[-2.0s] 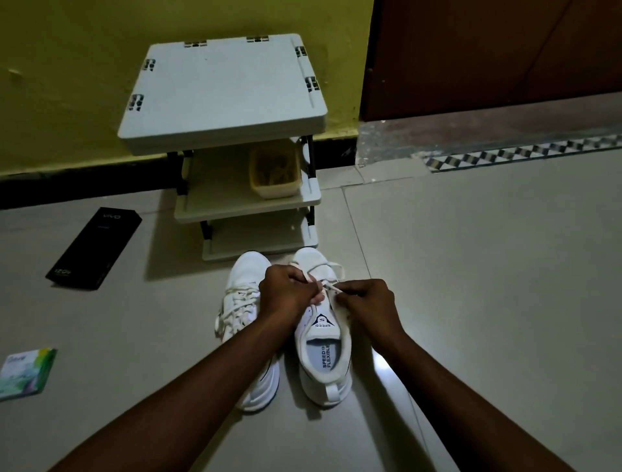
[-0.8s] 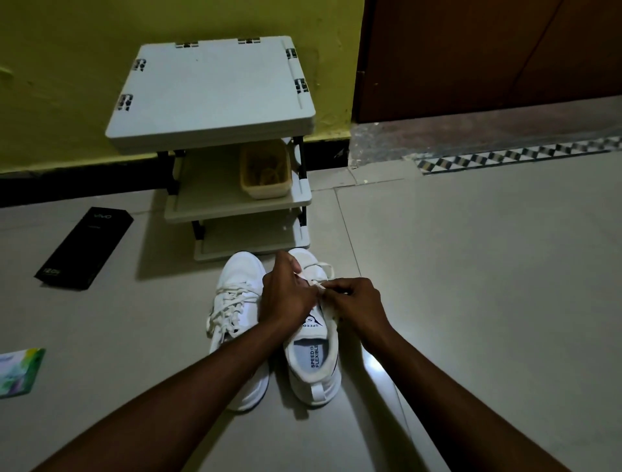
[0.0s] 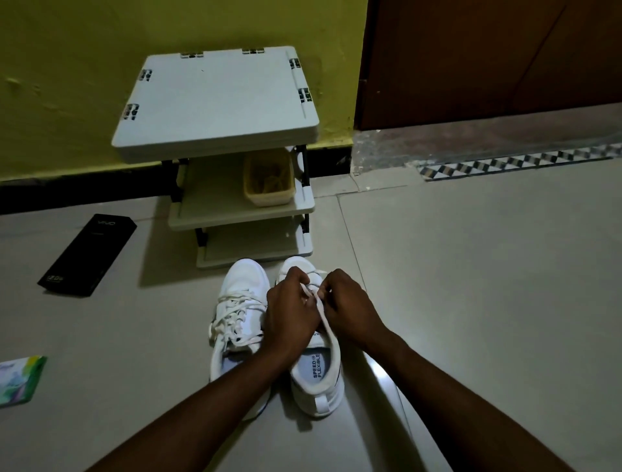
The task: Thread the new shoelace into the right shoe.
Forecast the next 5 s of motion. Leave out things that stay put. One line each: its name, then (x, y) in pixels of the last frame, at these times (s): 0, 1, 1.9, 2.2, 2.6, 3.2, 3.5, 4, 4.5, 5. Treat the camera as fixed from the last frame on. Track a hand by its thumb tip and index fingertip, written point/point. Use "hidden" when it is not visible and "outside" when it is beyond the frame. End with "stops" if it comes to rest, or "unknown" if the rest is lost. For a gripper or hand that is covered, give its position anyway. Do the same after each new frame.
white shoelace: (313, 282) (316, 275) (321, 285) (340, 293) (326, 287) (336, 271) (325, 248) (331, 259) (336, 256) (343, 255)
left hand: (315, 294)/(311, 287) (309, 298)/(296, 273) (305, 292)/(293, 274) (305, 293)/(292, 274) (306, 296)/(295, 276) (333, 295)/(331, 265) (308, 250)/(312, 245) (296, 249)/(299, 248) (301, 234)/(302, 243) (296, 232)/(298, 236)
right hand: (320, 291)/(326, 293) (338, 288)/(339, 287) (337, 279)/(339, 288) (362, 237)/(361, 259) (350, 276)/(344, 280) (336, 248)/(344, 251) (354, 251)/(353, 260) (365, 287)/(363, 295) (377, 282)/(372, 288) (403, 289)/(402, 282)

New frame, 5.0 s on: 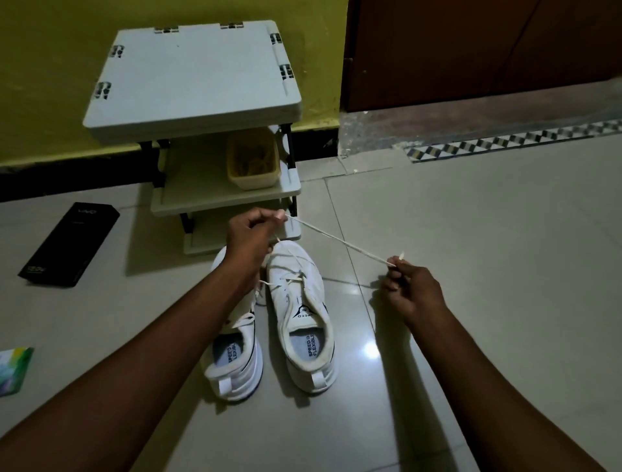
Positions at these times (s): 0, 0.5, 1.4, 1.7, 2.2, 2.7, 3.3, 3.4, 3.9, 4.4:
white shoelace: (330, 236) (333, 258) (283, 283) (282, 284) (281, 286) (289, 279) (290, 282) (291, 281) (290, 282) (284, 282)
left hand: (283, 215)/(284, 218) (302, 291)/(295, 280) (274, 294)/(277, 287) (276, 294)/(280, 288) (274, 290)/(283, 285) (273, 288)/(281, 291) (280, 290)/(286, 292) (281, 291)/(288, 290) (274, 287)/(274, 284) (261, 276)/(265, 278)
right hand: (390, 268)/(389, 261) (360, 236)/(351, 237) (294, 284)/(287, 286) (292, 288)/(293, 290) (287, 292)/(286, 295) (294, 286)/(291, 273) (302, 286)/(298, 278) (303, 287)/(301, 273) (301, 305)/(307, 294) (306, 301)/(312, 301)

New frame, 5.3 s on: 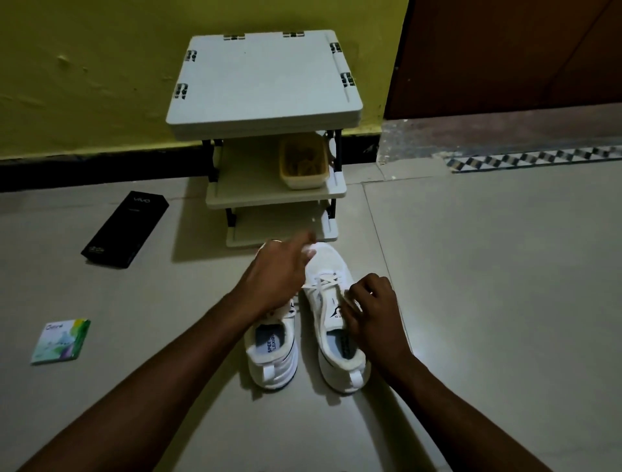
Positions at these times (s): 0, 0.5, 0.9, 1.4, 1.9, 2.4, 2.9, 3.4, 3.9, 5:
white shoelace: (319, 280) (322, 279) (303, 250) (292, 250) (313, 270) (337, 274) (338, 274) (339, 275) (335, 271) (358, 283)
left hand: (311, 249)/(311, 246) (314, 264)/(317, 261) (317, 240)/(320, 235) (224, 277)/(230, 286) (278, 253)/(281, 262) (336, 283)/(331, 279) (342, 283)/(334, 280) (342, 284)/(338, 286) (340, 284)/(333, 281) (329, 286)/(316, 272)
right hand: (351, 305)/(356, 304) (348, 305)/(356, 301) (314, 258)/(314, 239) (356, 229)/(348, 234) (339, 282)/(347, 269) (353, 287)/(350, 277) (359, 288)/(354, 281) (356, 286)/(354, 280) (345, 282)/(346, 274) (377, 252)/(376, 259)

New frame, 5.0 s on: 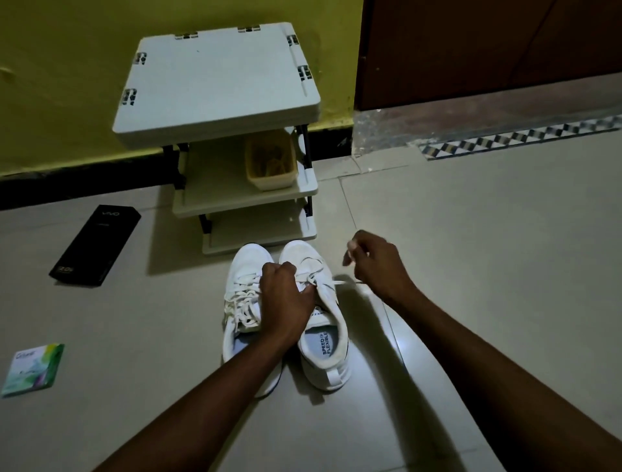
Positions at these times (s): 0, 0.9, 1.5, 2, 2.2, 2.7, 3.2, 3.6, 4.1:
white shoelace: (335, 281) (328, 248) (321, 228) (319, 251) (315, 262) (315, 272) (304, 276) (301, 280) (308, 274)
left hand: (308, 286)/(294, 273) (321, 289)/(303, 268) (292, 218)/(296, 218) (290, 231)/(287, 221) (316, 297)/(303, 286) (295, 298)/(294, 298) (285, 301)/(289, 300) (285, 294)/(288, 298) (289, 294)/(295, 298)
right hand: (352, 247)/(352, 255) (339, 205)/(343, 213) (355, 248)/(353, 259) (366, 290)/(365, 299) (358, 268)/(354, 278) (323, 278)/(329, 280) (305, 285)/(308, 284) (300, 287)/(305, 282) (304, 291)/(302, 286)

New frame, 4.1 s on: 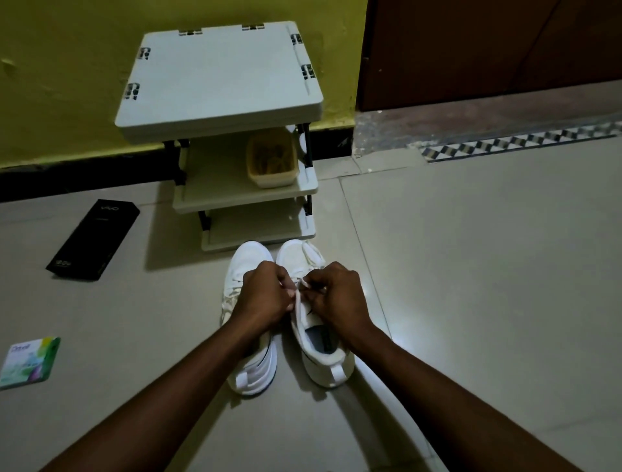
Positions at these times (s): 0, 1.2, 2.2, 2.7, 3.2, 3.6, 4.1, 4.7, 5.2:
white shoelace: (307, 272) (290, 283) (300, 283) (290, 235) (305, 265) (320, 273) (326, 272) stops
left hand: (287, 292)/(293, 296) (268, 245)/(273, 247) (291, 263)/(294, 260) (237, 250)/(243, 254) (259, 259)/(258, 262) (315, 282)/(312, 282) (324, 284)/(320, 286) (320, 281)/(315, 292) (324, 286)/(320, 298)
right hand: (303, 289)/(301, 284) (314, 290)/(327, 282) (315, 294)/(320, 268) (319, 228)/(317, 233) (328, 269)/(332, 256) (329, 290)/(330, 284) (339, 290)/(339, 281) stops

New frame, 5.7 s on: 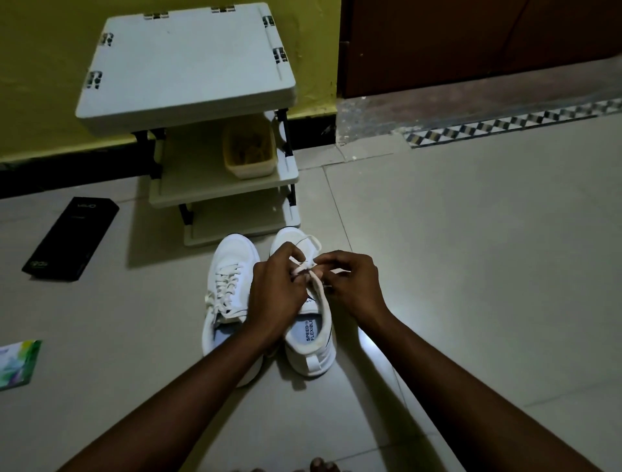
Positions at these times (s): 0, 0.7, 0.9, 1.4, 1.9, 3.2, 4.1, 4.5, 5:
white shoelace: (307, 264) (328, 267) (325, 266) (323, 258) (317, 271) (317, 237) (302, 264) (294, 268) (293, 271)
left hand: (310, 273)/(304, 262) (301, 280)/(289, 261) (302, 280)/(283, 253) (302, 280)/(285, 260) (301, 276)/(288, 259) (288, 221)/(289, 217) (278, 292)/(281, 287) (274, 294)/(279, 292) (276, 294)/(278, 290)
right hand: (316, 271)/(318, 264) (370, 266)/(357, 259) (354, 260)/(351, 248) (348, 241)/(338, 244) (336, 273)/(329, 270) (352, 266)/(356, 277) (308, 274)/(309, 272) (296, 274)/(295, 266) (289, 280)/(288, 280)

